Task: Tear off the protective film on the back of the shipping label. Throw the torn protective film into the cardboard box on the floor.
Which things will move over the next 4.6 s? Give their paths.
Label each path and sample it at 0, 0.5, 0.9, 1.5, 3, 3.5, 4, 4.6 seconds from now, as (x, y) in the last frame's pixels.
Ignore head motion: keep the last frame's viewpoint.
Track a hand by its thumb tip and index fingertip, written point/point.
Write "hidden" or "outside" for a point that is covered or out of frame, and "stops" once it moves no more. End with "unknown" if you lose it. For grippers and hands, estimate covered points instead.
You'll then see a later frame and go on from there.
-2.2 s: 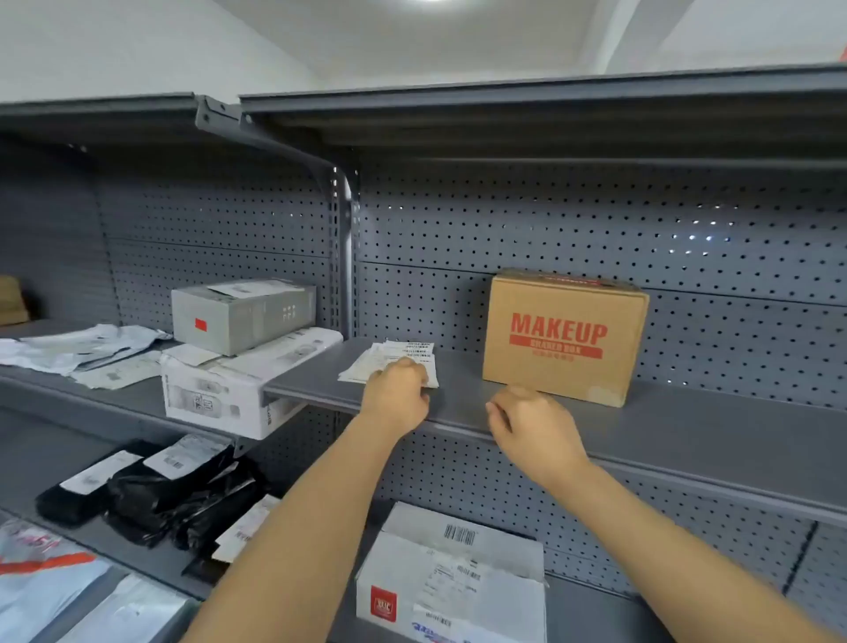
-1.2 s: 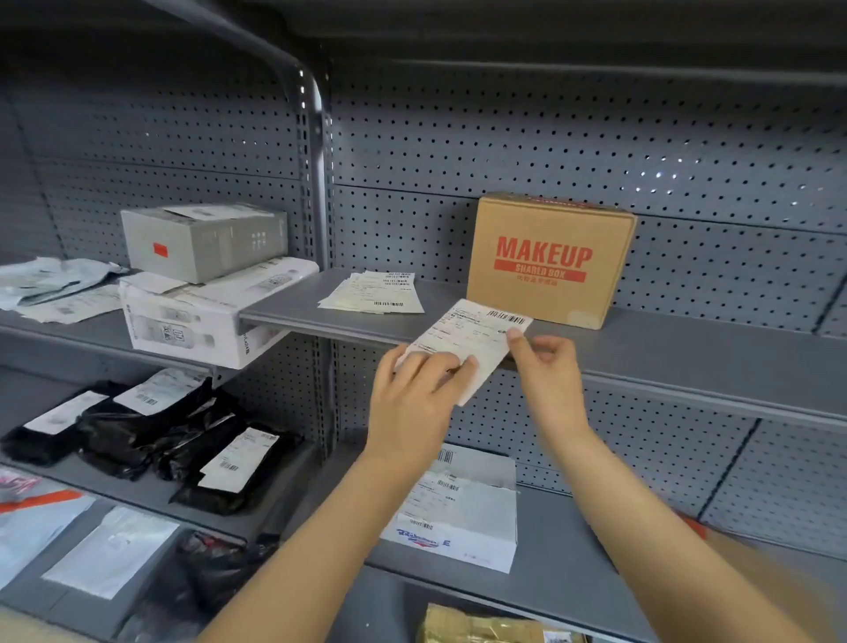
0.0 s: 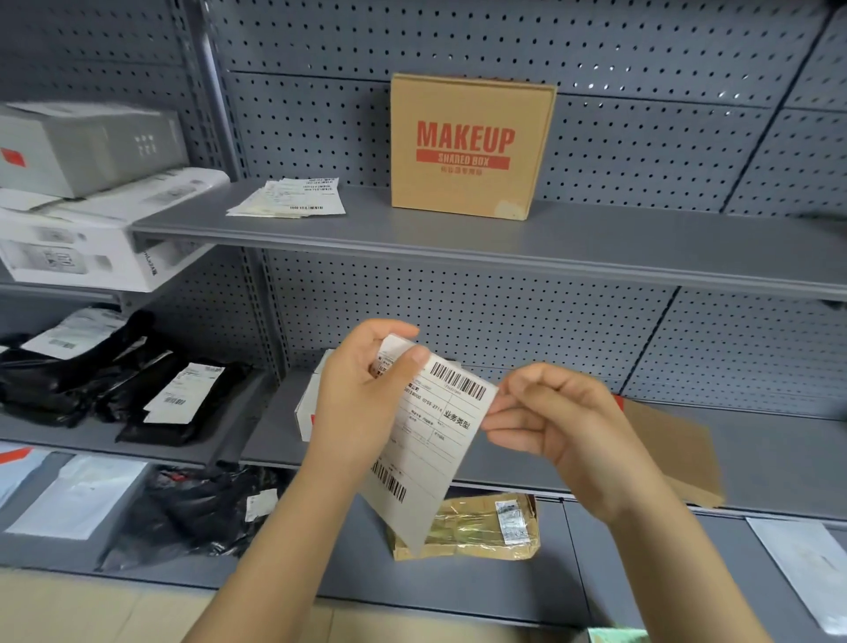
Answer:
white shipping label: (421, 437) (430, 441) (438, 466) (511, 417) (495, 397) (479, 368) (450, 352) (438, 364)
translucent protective backing film: hidden hidden hidden hidden (508, 375) (531, 374) (546, 366) (576, 387)
left hand: (422, 348)/(422, 334) (433, 353)/(432, 337) (451, 355)/(428, 318) (516, 395)/(515, 396) (473, 376)/(490, 388) (436, 355)/(444, 359) (389, 346)/(401, 346) (365, 349)/(373, 346)
right hand: (508, 385)/(501, 399) (509, 398)/(503, 410) (506, 388)/(495, 404) (512, 371)/(514, 394) (519, 373)/(515, 396) (576, 367)/(572, 385) (623, 367)/(620, 383) (679, 385)/(681, 399)

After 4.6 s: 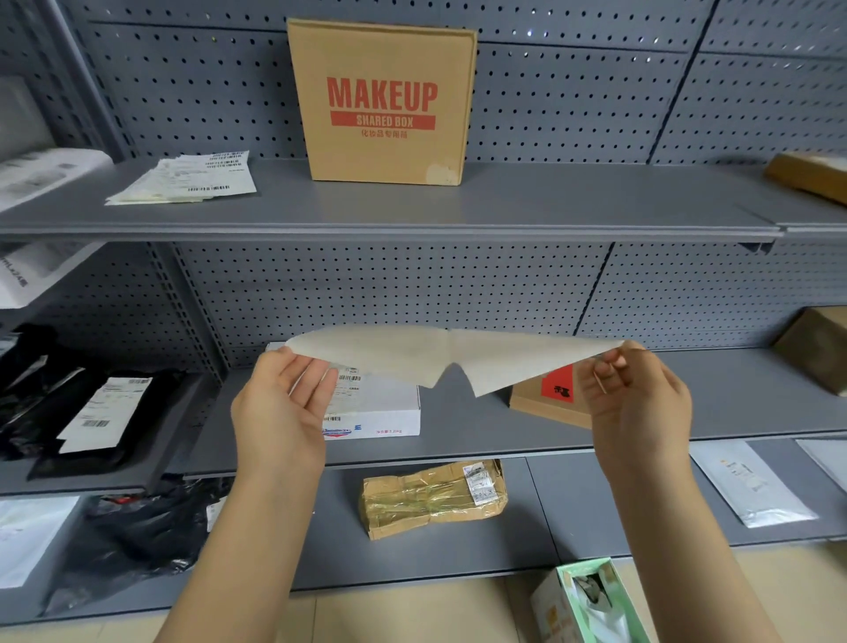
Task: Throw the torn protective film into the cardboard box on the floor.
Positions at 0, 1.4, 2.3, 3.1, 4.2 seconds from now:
white shipping label: (377, 353) (544, 383) (621, 490) (571, 527) (616, 494)
translucent protective backing film: (523, 358) (752, 470) (718, 588) (608, 586) (632, 567)
left hand: (292, 346)/(301, 343) (510, 373)/(523, 378) (597, 471)/(605, 471) (557, 508)/(562, 512) (593, 454)/(614, 468)
right hand: (621, 344)/(624, 360) (813, 524)/(820, 528) (733, 626)/(731, 629) (618, 608)/(607, 604) (635, 501)/(635, 500)

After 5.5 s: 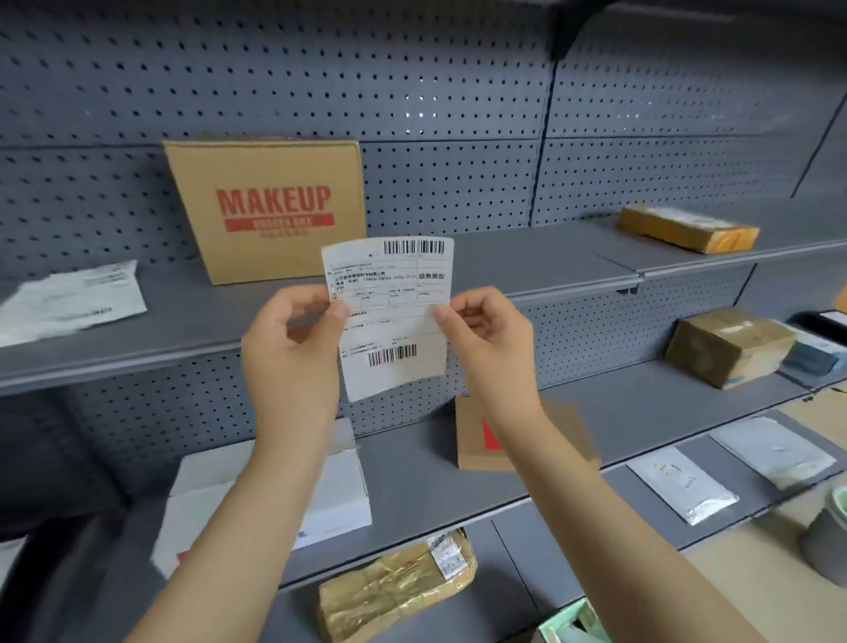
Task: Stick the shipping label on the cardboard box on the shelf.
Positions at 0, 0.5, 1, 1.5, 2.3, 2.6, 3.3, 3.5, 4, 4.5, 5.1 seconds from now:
white shipping label: (390, 316) (287, 263) (277, 218) (277, 208) stops
left hand: (342, 299)/(343, 291) (236, 239)/(222, 234) (228, 201)/(199, 213) (231, 194)/(211, 202) (236, 193)/(225, 203) (240, 191)/(228, 200) (237, 245)/(276, 197) (220, 248)/(254, 199) (216, 233)/(245, 182) (209, 211)/(235, 151) (211, 256)/(256, 217)
right hand: (436, 306)/(445, 313) (335, 248)/(343, 256) (316, 208)/(324, 218) (313, 199)/(320, 210) (315, 197)/(319, 210) (320, 197)/(323, 215) (329, 225)/(307, 212) (353, 225)/(327, 209) (373, 226)/(334, 196) (370, 212)/(330, 175) (364, 237)/(333, 223)

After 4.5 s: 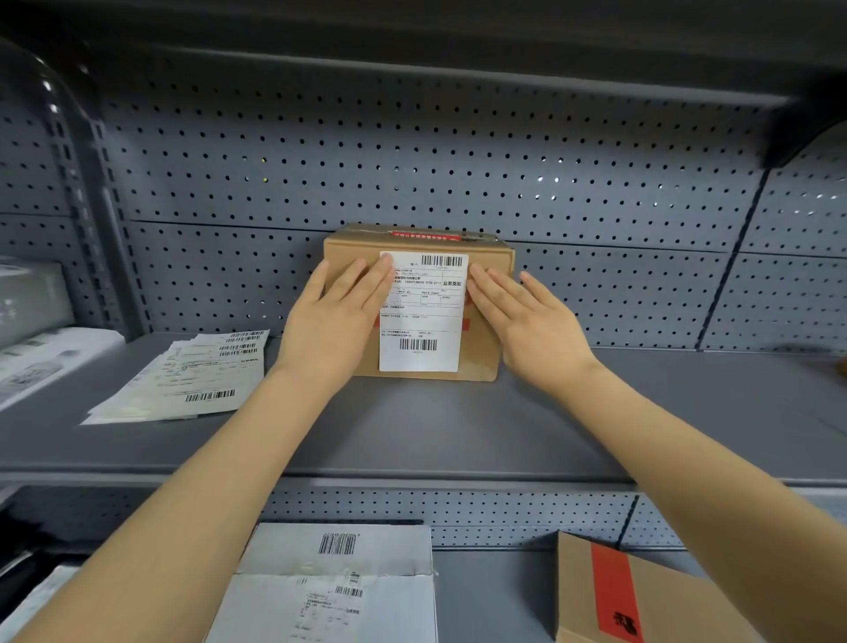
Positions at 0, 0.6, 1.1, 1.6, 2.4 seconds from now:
left hand: (350, 311)/(390, 255) (340, 357)/(393, 320) (340, 366)/(390, 342) (339, 381)/(384, 358) (355, 387)/(385, 350)
right hand: (515, 326)/(479, 282) (505, 356)/(470, 332) (514, 379)/(475, 357) (486, 380)/(442, 362) (498, 388)/(455, 360)

